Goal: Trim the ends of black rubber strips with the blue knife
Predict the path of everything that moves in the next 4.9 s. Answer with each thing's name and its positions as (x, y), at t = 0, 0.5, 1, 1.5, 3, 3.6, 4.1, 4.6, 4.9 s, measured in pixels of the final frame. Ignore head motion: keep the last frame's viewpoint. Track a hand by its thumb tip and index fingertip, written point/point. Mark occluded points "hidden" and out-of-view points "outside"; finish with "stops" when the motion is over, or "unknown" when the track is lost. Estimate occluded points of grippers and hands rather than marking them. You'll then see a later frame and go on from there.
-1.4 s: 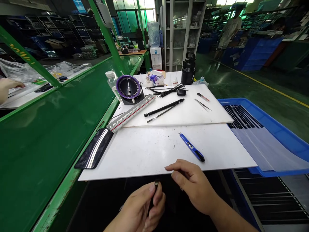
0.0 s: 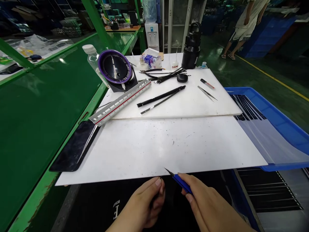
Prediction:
blue utility knife: (183, 184) (183, 183) (182, 182) hidden (183, 186) (184, 185) (184, 185) (176, 173) (171, 174)
black rubber strip: hidden (163, 176) (164, 175) (164, 175) (163, 176) (164, 176) (163, 176) (164, 184) (154, 191)
left hand: (161, 178)/(162, 195) (163, 173)/(163, 193) (166, 173)/(162, 194) (164, 173)/(164, 193) (164, 173)/(160, 193) (163, 174)/(162, 193) (164, 174)/(161, 195) (166, 182)/(167, 197) (160, 178)/(163, 192)
right hand: (189, 194)/(175, 173) (188, 201)/(165, 175) (188, 200)/(165, 175) (187, 204)/(165, 175) (188, 202)/(167, 174) (187, 201)/(167, 174) (186, 203)/(166, 174) (191, 196)/(173, 170) (189, 197)/(169, 171)

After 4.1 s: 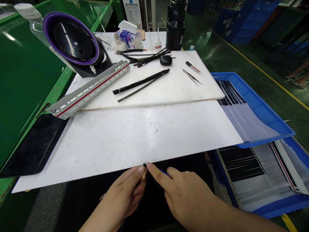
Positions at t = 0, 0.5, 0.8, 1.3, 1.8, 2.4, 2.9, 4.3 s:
blue utility knife: (164, 173) (153, 162) (148, 163) hidden hidden hidden hidden hidden
black rubber strip: (144, 166) (143, 175) (133, 183) (141, 167) stops
left hand: (145, 165)/(142, 185) (145, 173)/(147, 186) (140, 169)/(143, 183) (141, 166)/(140, 186) (141, 166)/(139, 186) (143, 167)/(138, 187) stops
right hand: (168, 188)/(147, 164) (172, 182)/(154, 160) (170, 183)/(150, 161) (165, 185)/(144, 165) (165, 184)/(145, 164) (166, 185)/(145, 165) (166, 185)/(144, 165) (164, 189)/(145, 165)

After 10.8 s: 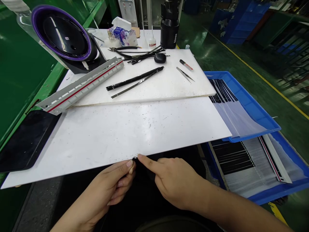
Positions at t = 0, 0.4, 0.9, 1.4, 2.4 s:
blue utility knife: hidden (155, 165) hidden hidden (166, 130)
black rubber strip: (134, 160) (134, 160) (134, 160) (129, 164) (124, 197)
left hand: (135, 158)/(130, 176) (135, 159)/(131, 177) (134, 159)/(129, 178) (131, 162)/(125, 178) (132, 179)/(147, 190)
right hand: (158, 173)/(139, 156) (158, 178)/(139, 157) (159, 172)/(139, 155) (160, 173)/(139, 156) (139, 170)/(129, 173)

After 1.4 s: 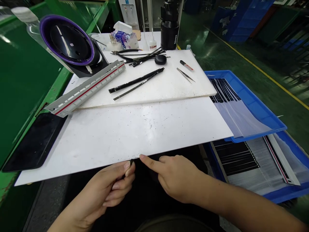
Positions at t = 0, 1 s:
black rubber strip: (131, 164) (126, 195)
left hand: (133, 162)/(127, 178) (133, 178)/(148, 189)
right hand: (161, 173)/(141, 157) (139, 170)/(130, 172)

